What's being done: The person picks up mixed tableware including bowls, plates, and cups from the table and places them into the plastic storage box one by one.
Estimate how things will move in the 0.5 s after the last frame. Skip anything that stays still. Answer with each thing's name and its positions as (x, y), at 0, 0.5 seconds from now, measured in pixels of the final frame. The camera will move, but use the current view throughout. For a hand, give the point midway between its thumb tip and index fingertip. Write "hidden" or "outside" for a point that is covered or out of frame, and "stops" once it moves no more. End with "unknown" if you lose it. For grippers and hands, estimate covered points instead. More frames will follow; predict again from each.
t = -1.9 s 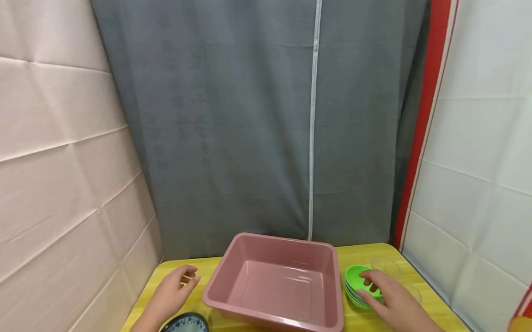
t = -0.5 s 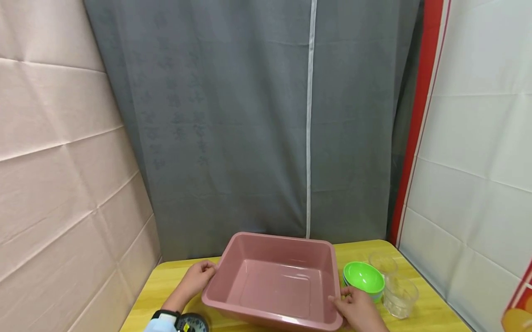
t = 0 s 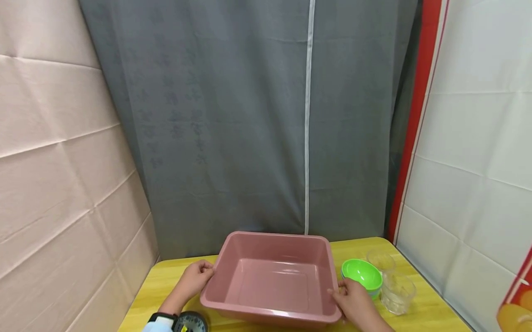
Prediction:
right hand: (331, 294) (329, 282)

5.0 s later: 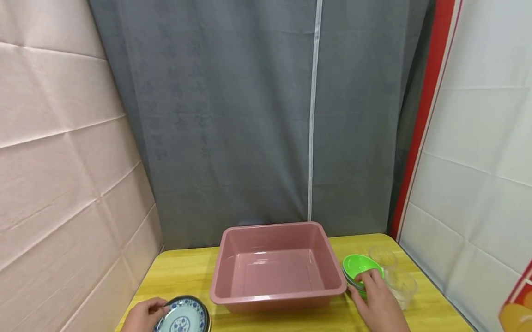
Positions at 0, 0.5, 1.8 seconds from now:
blue floral plate: (182, 320) (179, 319) (193, 283)
left hand: (166, 312) (161, 311) (173, 274)
right hand: (353, 290) (357, 290) (333, 280)

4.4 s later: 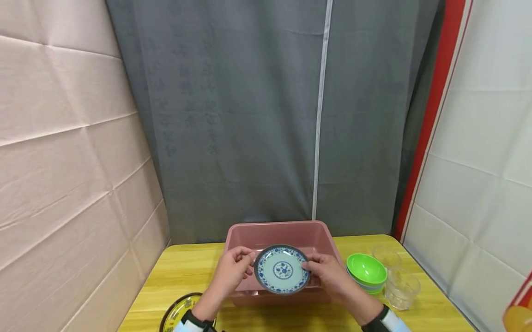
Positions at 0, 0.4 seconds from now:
left hand: (254, 257) (235, 256)

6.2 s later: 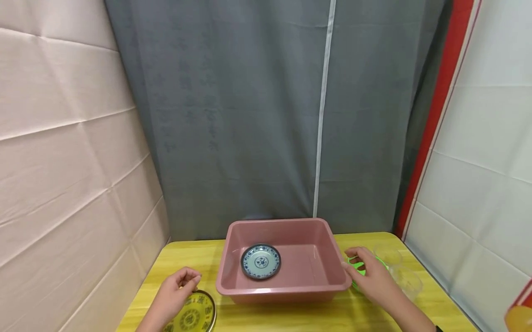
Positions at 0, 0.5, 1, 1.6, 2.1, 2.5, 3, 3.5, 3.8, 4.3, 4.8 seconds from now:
yellow patterned plate: (191, 314) (191, 314) (191, 314) (191, 314) (188, 314) (185, 311) (181, 305) (177, 289) (183, 277) (203, 267) (226, 264)
left hand: (198, 280) (196, 281) (186, 297) (179, 305) (177, 299) (174, 295) (164, 292) (158, 280) (165, 272) (184, 262) (207, 256)
right hand: (342, 262) (349, 266) (350, 267) (350, 272) (350, 274) (350, 275) (350, 275) (351, 275) (349, 274) (344, 269) (330, 265)

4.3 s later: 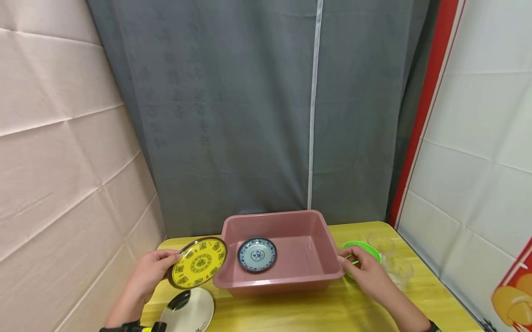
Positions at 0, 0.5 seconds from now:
yellow patterned plate: (199, 263) (221, 259)
left hand: (180, 258) (203, 252)
right hand: (338, 259) (324, 255)

